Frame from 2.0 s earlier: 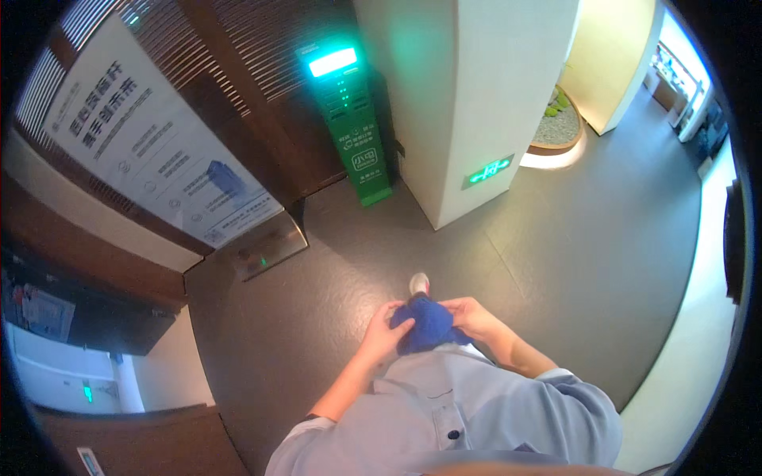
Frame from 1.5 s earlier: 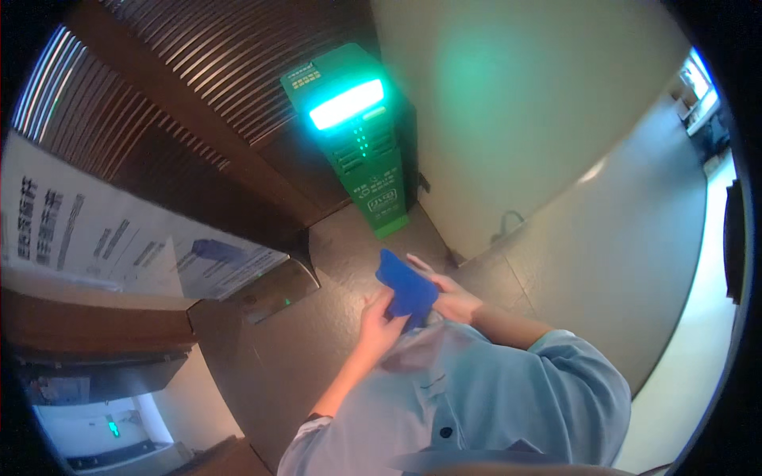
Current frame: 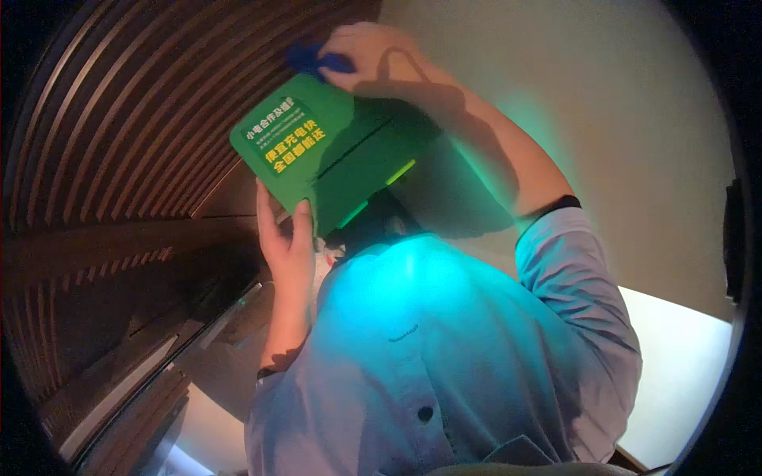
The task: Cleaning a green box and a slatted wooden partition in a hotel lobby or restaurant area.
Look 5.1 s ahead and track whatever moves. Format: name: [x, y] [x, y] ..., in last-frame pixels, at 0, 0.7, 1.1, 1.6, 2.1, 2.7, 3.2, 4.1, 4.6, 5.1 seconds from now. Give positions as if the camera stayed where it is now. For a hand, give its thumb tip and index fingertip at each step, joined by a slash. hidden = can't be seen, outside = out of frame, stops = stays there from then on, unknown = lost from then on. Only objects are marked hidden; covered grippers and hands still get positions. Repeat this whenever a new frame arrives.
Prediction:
blue cleaning cloth: [316, 61] [239, 100] [276, 220] [249, 184] [302, 203] [282, 195] [283, 207] [325, 200] [293, 194] [311, 203]
left hand: [305, 206]/[266, 177] [317, 221]/[273, 193] [344, 239]/[334, 223] [359, 242]/[350, 229] [347, 232]/[328, 212] [380, 223]/[370, 200] [346, 270]/[353, 255] [281, 235]/[265, 208] [189, 156]/[189, 139] [255, 111]/[260, 95]
right hand: [328, 75]/[324, 57] [253, 101]/[253, 77] [273, 196]/[273, 190] [275, 178]/[273, 172] [311, 189]/[311, 183] [291, 184]/[291, 178] [304, 204]/[305, 192] [397, 207]/[370, 173] [303, 253]/[293, 234] [305, 246]/[306, 227]

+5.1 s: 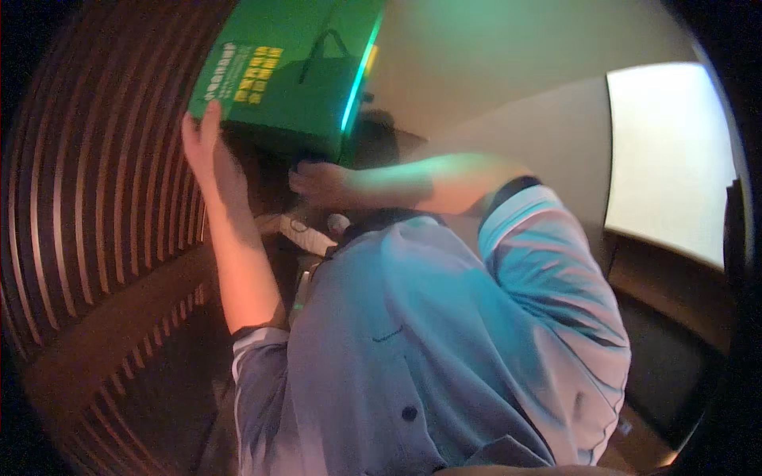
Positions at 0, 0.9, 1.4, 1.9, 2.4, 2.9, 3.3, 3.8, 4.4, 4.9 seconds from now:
blue cleaning cloth: [304, 164] [359, 104] [372, 124] [338, 92] [306, 47] [319, 18] [277, 21] [189, 99] [218, 122] [259, 94]
left hand: [217, 99]/[212, 89] [192, 121]/[203, 107] [189, 126]/[198, 114] [165, 222]/[159, 218] [191, 176]/[192, 164] [207, 138]/[196, 132] [218, 133]/[205, 124] [203, 114]/[187, 120] [220, 124]/[211, 126] [267, 107]/[255, 86]
right hand: [320, 203]/[312, 187] [358, 108]/[360, 92] [378, 123]/[376, 114] [336, 83]/[331, 85] [310, 48]/[303, 48] [314, 23]/[303, 25] [301, 26]/[269, 22] [181, 106]/[160, 113] [266, 74]/[200, 57] [360, 60]/[350, 18]

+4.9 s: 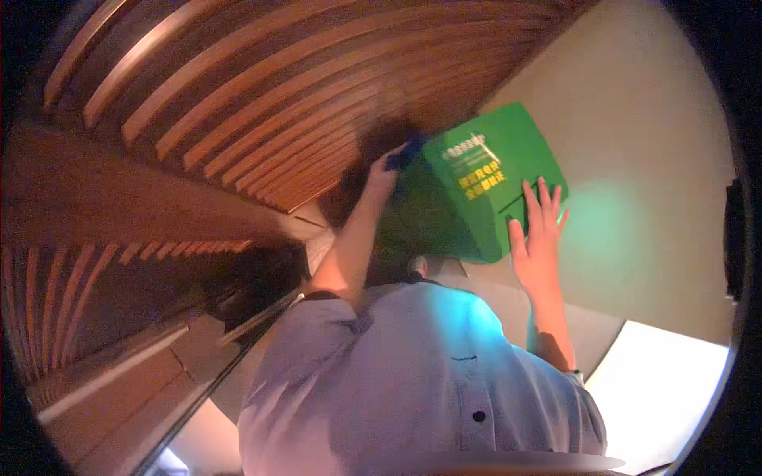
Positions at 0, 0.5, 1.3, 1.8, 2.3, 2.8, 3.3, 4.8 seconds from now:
blue cleaning cloth: [406, 154] [414, 134] [650, 16] hidden hidden hidden hidden [584, 340]

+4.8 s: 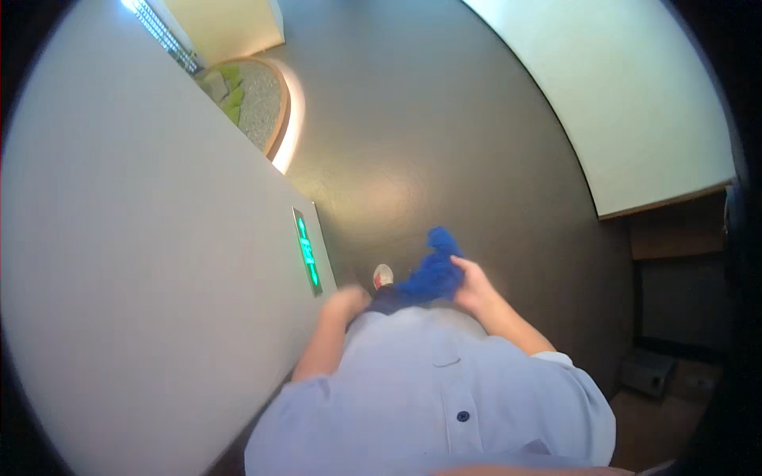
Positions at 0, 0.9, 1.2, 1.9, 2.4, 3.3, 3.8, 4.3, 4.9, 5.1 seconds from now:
blue cleaning cloth: [432, 273] outside outside outside outside outside outside [164, 4] [108, 62] [99, 79]
left hand: [370, 301]/[361, 303] [313, 48]/[309, 57] outside outside outside outside outside [159, 3]/[159, 5] [131, 47]/[134, 48] [111, 67]/[114, 68]
right hand: [453, 258]/[438, 256] outside outside outside outside outside outside [161, 5]/[162, 6] [107, 61]/[108, 63] [97, 79]/[98, 80]

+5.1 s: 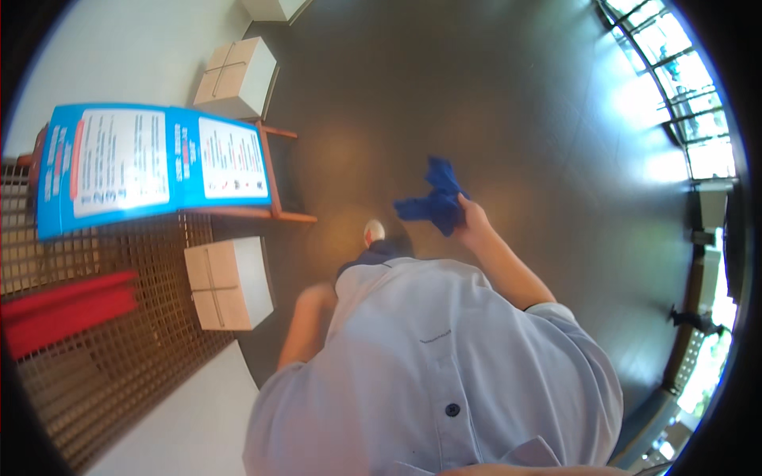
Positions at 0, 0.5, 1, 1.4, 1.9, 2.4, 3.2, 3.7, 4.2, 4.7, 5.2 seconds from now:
blue cleaning cloth: [437, 200] [442, 47] outside outside outside outside outside outside [117, 13] [92, 34] [89, 38]
left hand: [341, 289]/[337, 286] [336, 30]/[335, 34] [332, 5]/[332, 10] outside outside outside outside outside [106, 17]/[107, 18] [92, 43]/[93, 44] [78, 51]/[78, 52]
right hand: [460, 192]/[447, 193] [448, 32]/[442, 40] outside outside outside outside outside outside [116, 13]/[116, 14] [91, 33]/[92, 34] [89, 36]/[89, 37]

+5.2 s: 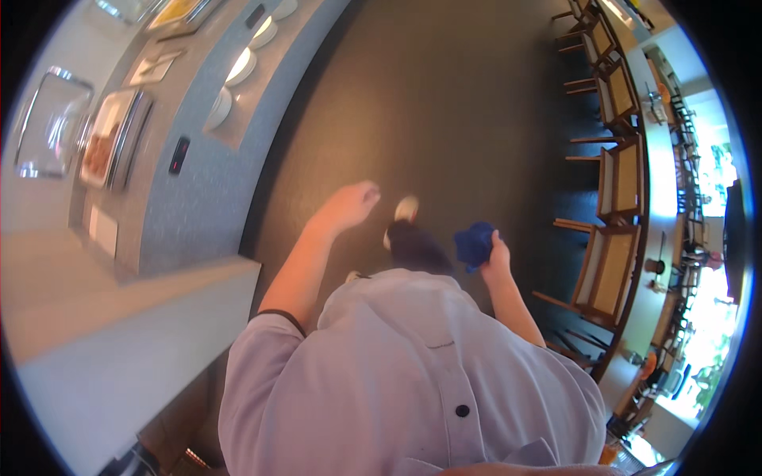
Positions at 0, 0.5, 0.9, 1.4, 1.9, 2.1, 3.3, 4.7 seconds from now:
blue cleaning cloth: [475, 245] [450, 6] outside outside outside outside outside outside
left hand: [376, 199]/[373, 195] [380, 66]/[378, 71] outside outside outside outside outside outside
right hand: [496, 230]/[483, 229] outside/[454, 2] outside outside outside outside outside outside

